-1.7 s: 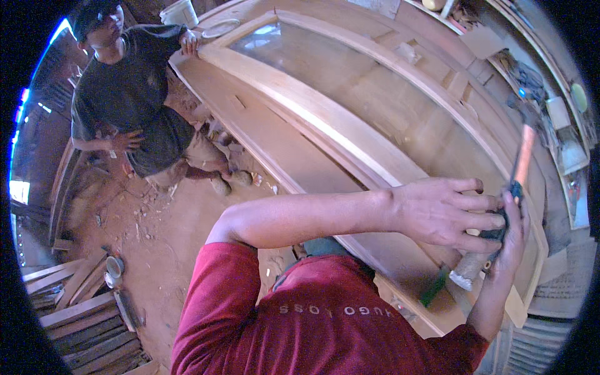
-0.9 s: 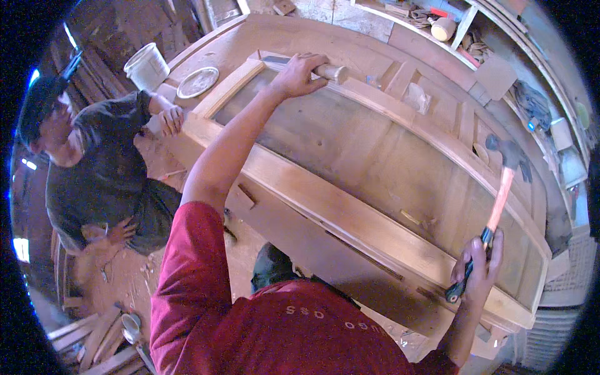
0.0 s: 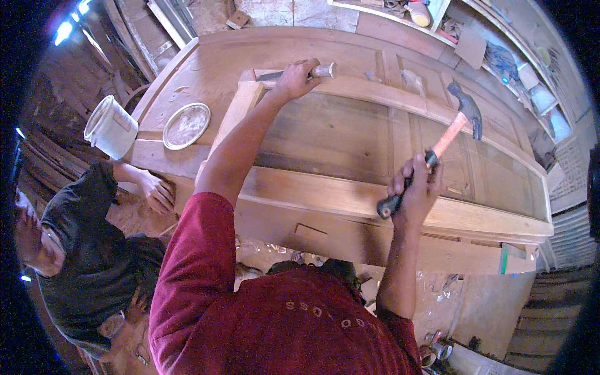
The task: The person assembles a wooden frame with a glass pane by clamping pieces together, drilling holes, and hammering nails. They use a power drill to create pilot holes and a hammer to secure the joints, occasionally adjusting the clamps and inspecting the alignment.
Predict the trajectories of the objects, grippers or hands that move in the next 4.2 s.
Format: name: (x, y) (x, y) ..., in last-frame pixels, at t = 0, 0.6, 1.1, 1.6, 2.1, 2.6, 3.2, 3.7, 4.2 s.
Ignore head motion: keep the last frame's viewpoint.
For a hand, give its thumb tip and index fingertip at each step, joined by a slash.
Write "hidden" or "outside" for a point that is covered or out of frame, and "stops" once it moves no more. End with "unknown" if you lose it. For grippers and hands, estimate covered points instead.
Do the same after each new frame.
claw hammer with orange and black handle: (441, 147) (396, 125) (366, 114) (357, 118) (537, 217) (555, 305) (522, 319) (518, 270) (506, 259)
wooden-handled chisel: (297, 73) (301, 72) (297, 68) (287, 71) (484, 91) (554, 282) (515, 310) (507, 265) (495, 256)
left hand: (320, 80)/(317, 68) (321, 78)/(318, 66) (320, 74)/(317, 62) (311, 75)/(308, 62) (494, 107)/(498, 92) (560, 283)/(557, 284) (543, 235)/(549, 227) (541, 234)/(546, 223) (523, 283)/(519, 275)
right hand: (420, 156)/(424, 158) (363, 119)/(371, 120) (344, 120)/(344, 127) (341, 116)/(343, 122) (504, 200)/(508, 200) (536, 296)/(539, 298) (510, 316)/(508, 321) (504, 276)/(507, 273) (494, 269)/(496, 263)

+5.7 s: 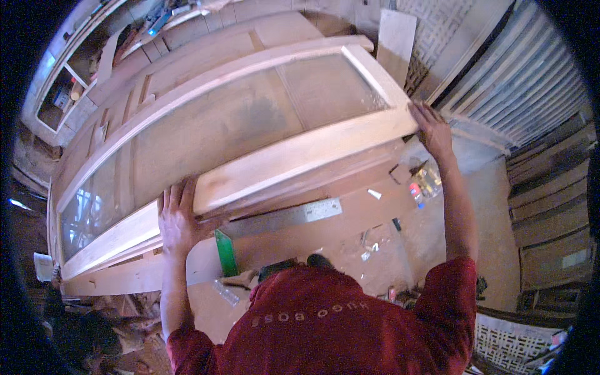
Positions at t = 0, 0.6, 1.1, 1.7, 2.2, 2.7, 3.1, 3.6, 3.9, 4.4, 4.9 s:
claw hammer with orange and black handle: (397, 224) (397, 224) (397, 224) (397, 224) (397, 224) (397, 224) (397, 224) (397, 224) (397, 224) (380, 199) (406, 194)
wooden-handled chisel: hidden hidden hidden hidden hidden hidden hidden hidden hidden (365, 195) (384, 197)
wooden frame with glass pane: (211, 127) (192, 192) (184, 232) (224, 75) (230, 70) (246, 78) (242, 98) (238, 127) (255, 118) (270, 124) (270, 124)
left hand: (219, 218)/(193, 178) (132, 261)/(118, 258) (143, 281)/(103, 276) (69, 67)/(56, 65) (122, 46)/(112, 18) (152, 52)/(148, 26) (164, 75)/(156, 57) (166, 115)/(158, 100) (164, 112)/(161, 95) (276, 227)/(253, 151) (414, 238)/(405, 226)
right hand: (422, 132)/(415, 105) (471, 207)/(464, 170) (520, 180)/(522, 149) (510, 77)/(529, 74) (426, 93)/(408, 91) (433, 104)/(417, 108) (436, 110)/(423, 117) (423, 118)/(421, 131) (429, 130)/(425, 140) (374, 227)/(384, 220) (397, 216)/(397, 216)

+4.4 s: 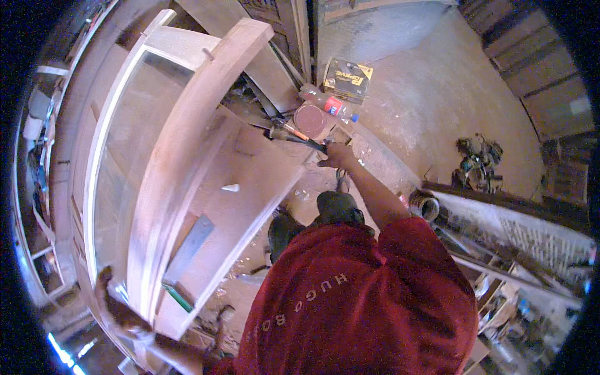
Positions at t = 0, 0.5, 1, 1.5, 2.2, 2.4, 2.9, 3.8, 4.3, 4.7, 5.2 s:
claw hammer with orange and black handle: (302, 137) (315, 123) (449, 82) (449, 81) (414, 78) (476, 103) (464, 92) (424, 76) (421, 66) (355, 33) (181, 17)
wooden-handled chisel: (291, 138) (301, 135) (385, 59) (298, 33) (285, 35) (284, 34) (278, 44) (269, 45) (189, 12) (189, 15) (184, 9)
left hand: (128, 326)/(101, 273) (341, 181)/(328, 168) (404, 62)/(393, 27) (327, 41)/(313, 32) (318, 40)/(299, 29) (317, 40)/(298, 30) (313, 44)/(298, 34) (305, 50)/(292, 38) (193, 14)/outside (188, 18)/outside (188, 11)/outside
right hand: (319, 165)/(328, 149) (327, 149)/(330, 145) (417, 104)/(418, 91) (424, 111)/(422, 108) (400, 106)/(405, 115) (404, 105)/(406, 114) (404, 103)/(404, 114) (389, 100)/(390, 106) (389, 88)/(390, 95) (348, 74)/(351, 80) (218, 39)/(224, 44)

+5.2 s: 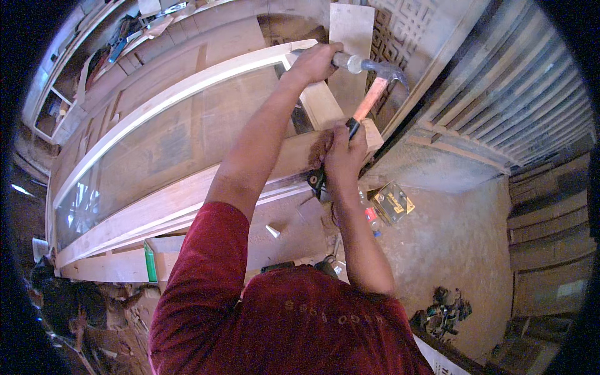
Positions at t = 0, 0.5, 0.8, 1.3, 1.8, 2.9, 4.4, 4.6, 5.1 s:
claw hammer with orange and black handle: (360, 114) (385, 122) (386, 130) (381, 148) (444, 277) (329, 222) hidden hidden hidden
wooden-handled chisel: (328, 58) (328, 59) (330, 60) (349, 66) (421, 223) (319, 229) hidden hidden hidden
wooden frame with glass pane: (164, 148) (164, 148) (164, 148) (164, 148) (164, 148) (164, 148) (109, 186) (130, 169) (123, 177)
left hand: (333, 67)/(344, 52) (331, 67)/(337, 55) (333, 66)/(338, 56) (347, 71)/(364, 64) (417, 236)/(422, 236) (330, 250)/(331, 236) (133, 305)/(133, 299) (110, 283)/(108, 277) (100, 248)/(105, 246)
right hand: (348, 127)/(348, 133) (345, 115)/(346, 120) (341, 115)/(339, 121) (359, 145)/(358, 149) (431, 273)/(433, 273) (334, 236)/(337, 228) (158, 83)/(164, 70) (139, 106)/(144, 86) (124, 120)/(139, 107)

